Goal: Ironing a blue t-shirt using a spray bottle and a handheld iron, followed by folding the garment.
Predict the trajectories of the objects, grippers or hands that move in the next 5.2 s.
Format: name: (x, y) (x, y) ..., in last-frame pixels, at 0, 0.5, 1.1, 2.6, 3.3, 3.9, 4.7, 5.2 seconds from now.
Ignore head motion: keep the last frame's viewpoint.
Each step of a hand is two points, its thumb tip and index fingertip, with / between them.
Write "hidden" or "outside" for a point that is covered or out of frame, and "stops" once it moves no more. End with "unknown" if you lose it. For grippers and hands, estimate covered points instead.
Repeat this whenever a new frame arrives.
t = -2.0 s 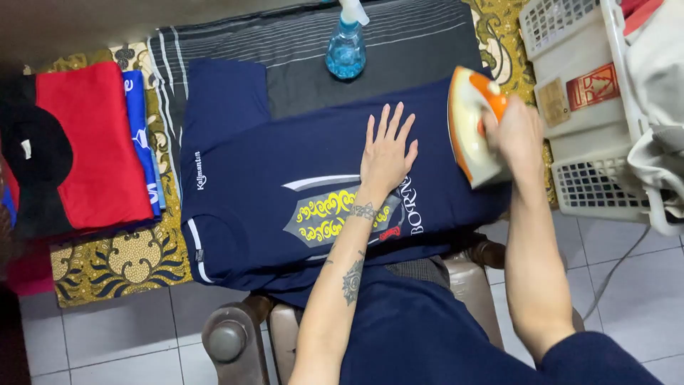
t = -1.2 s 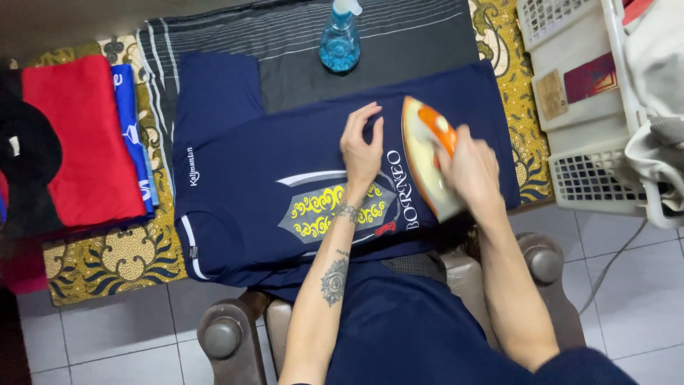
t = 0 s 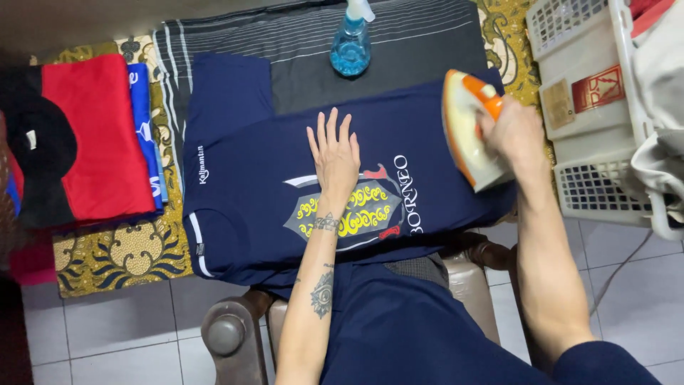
orange and white iron: (473, 128) (466, 151) (469, 163) (417, 197) (394, 150) (360, 159) (441, 135) (384, 153)
left hand: (354, 136)/(349, 118) (416, 103)/(424, 88) (418, 101)/(425, 83) (317, 146)/(301, 124) (317, 147)/(301, 126) (254, 148)/(252, 129) stops
right hand: (482, 118)/(500, 113) (481, 144)/(495, 141) (481, 159)/(495, 155) (415, 190)/(432, 184) (388, 132)/(408, 131) (354, 144)/(374, 140) (438, 118)/(458, 116) (377, 138)/(393, 133)

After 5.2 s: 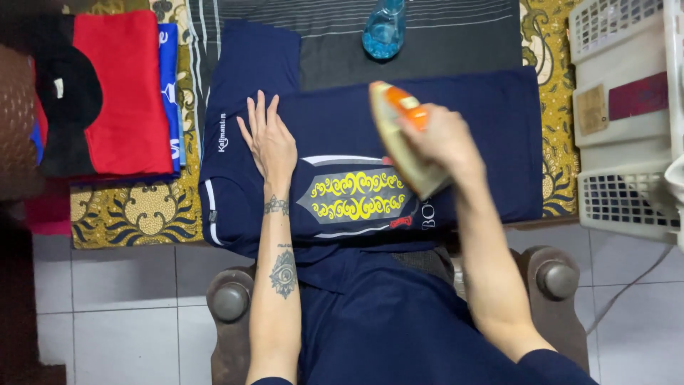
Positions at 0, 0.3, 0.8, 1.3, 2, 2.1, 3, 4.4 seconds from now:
orange and white iron: (405, 137) (378, 142) (524, 125) (523, 122) (478, 194) (492, 167) (414, 181) (309, 203)
left hand: (276, 117)/(277, 98) (276, 114)/(277, 97) (280, 114)/(277, 96) (282, 113)/(278, 95) (284, 114)/(277, 98) (283, 114)/(276, 98) (281, 116)/(276, 101) (222, 182)/(215, 166)
right hand: (401, 120)/(417, 118) (376, 133)/(394, 125) (532, 100)/(539, 124) (531, 97)/(543, 117) (479, 185)/(495, 186) (497, 155)/(517, 161) (410, 172)/(431, 172) (308, 208)/(314, 186)

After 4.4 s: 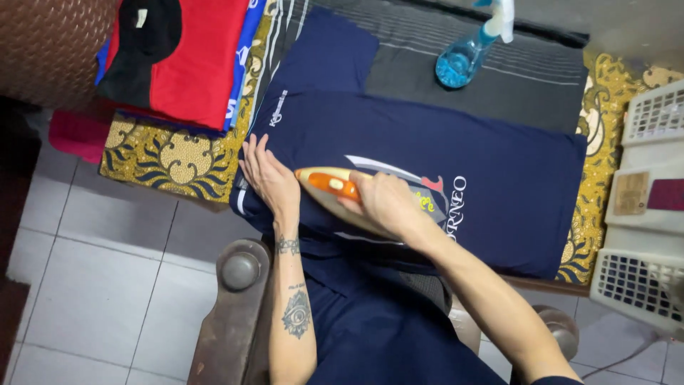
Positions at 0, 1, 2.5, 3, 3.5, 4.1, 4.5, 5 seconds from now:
orange and white iron: (344, 197) (316, 126) (315, 118) (323, 114) (334, 162) (348, 207) (399, 138) (435, 158)
left hand: (266, 152)/(265, 135) (282, 70)/(276, 69) (282, 61)/(278, 61) (283, 61)/(278, 62) (277, 58)/(280, 65) (278, 69)/(273, 63) (296, 99)/(289, 84) (306, 102)/(297, 88)
right hand: (343, 202)/(353, 182) (305, 114)/(328, 108) (301, 108)/(327, 102) (311, 103)/(333, 99) (328, 160)/(347, 149) (349, 211)/(369, 203) (398, 127)/(413, 125) (433, 153)/(446, 148)

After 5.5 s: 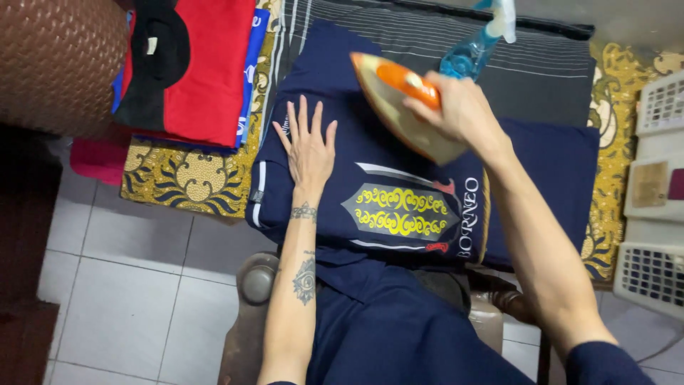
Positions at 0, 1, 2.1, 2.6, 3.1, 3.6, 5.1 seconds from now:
orange and white iron: (406, 103) (335, 45) (355, 46) (383, 25) (348, 69) (333, 66) (344, 71)
left hand: (335, 122)/(319, 104) (285, 100)/(269, 92) (280, 103)/(276, 98) (321, 41)/(315, 41) (281, 42)/(280, 51) (276, 107)/(271, 111) (271, 106)/(271, 112)
right hand: (410, 106)/(423, 95) (316, 41)/(343, 21) (335, 41)/(357, 22) (376, 5)/(403, 19) (332, 69)/(351, 50) (317, 72)/(343, 48) (331, 78)/(347, 54)

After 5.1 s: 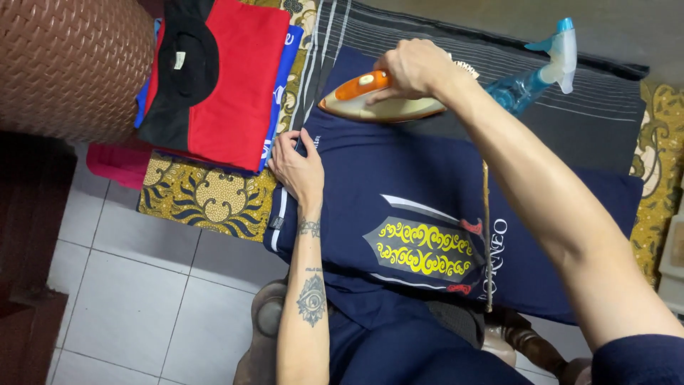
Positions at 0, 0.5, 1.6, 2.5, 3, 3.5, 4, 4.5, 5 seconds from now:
orange and white iron: (379, 98) (357, 99) (383, 97) outside outside outside outside stops
navy Borneo t-shirt: (436, 210) (438, 211) (439, 212) (442, 214) (447, 211) (447, 212) (435, 205) (424, 221) (396, 203)
left hand: (302, 132)/(300, 137) (303, 138)/(304, 142) (301, 137)/(302, 143) (318, 122)/(310, 134) (310, 126)/(306, 136) (308, 127)/(305, 138) (306, 127)/(298, 129) (487, 247)/(481, 241) (399, 136)/(385, 168)
right hand: (365, 106)/(383, 80) (334, 108)/(356, 81) (365, 101)/(384, 75) (604, 224)/(607, 222) outside outside (587, 181)/(598, 180) (583, 204)/(576, 182) (511, 291)/(486, 262)

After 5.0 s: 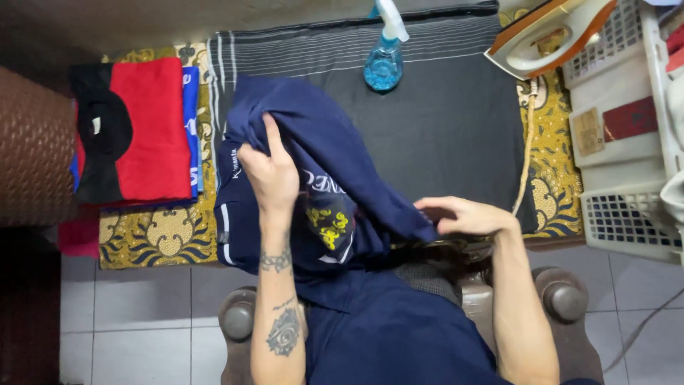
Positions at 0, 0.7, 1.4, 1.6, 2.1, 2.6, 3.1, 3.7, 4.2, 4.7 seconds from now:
navy Borneo t-shirt: (315, 187) (443, 303) (353, 182) (352, 184) (363, 183) (365, 188) (363, 191) (365, 188) stops
blue spray bottle: (384, 59) (384, 59) (384, 59) (384, 59) (384, 59) (384, 59) (384, 59) (384, 59) (384, 59) (383, 32)
left hand: (264, 123)/(273, 156) (311, 383)/(322, 342) (273, 192)/(258, 197) (269, 196)/(258, 196) (263, 215)/(259, 211) (274, 226)/(259, 228) (275, 157)/(256, 152) (268, 106)/(257, 105) (267, 100)/(252, 88) (267, 103)/(253, 86)
right hand: (429, 228)/(410, 212) (647, 243)/(600, 203) (430, 191)/(447, 191) (432, 191)/(438, 194) (487, 166)/(479, 169) (467, 221)/(489, 230) (442, 144)/(454, 133) (442, 86)/(446, 87) (463, 90)/(464, 78) (379, 63)/(399, 27)

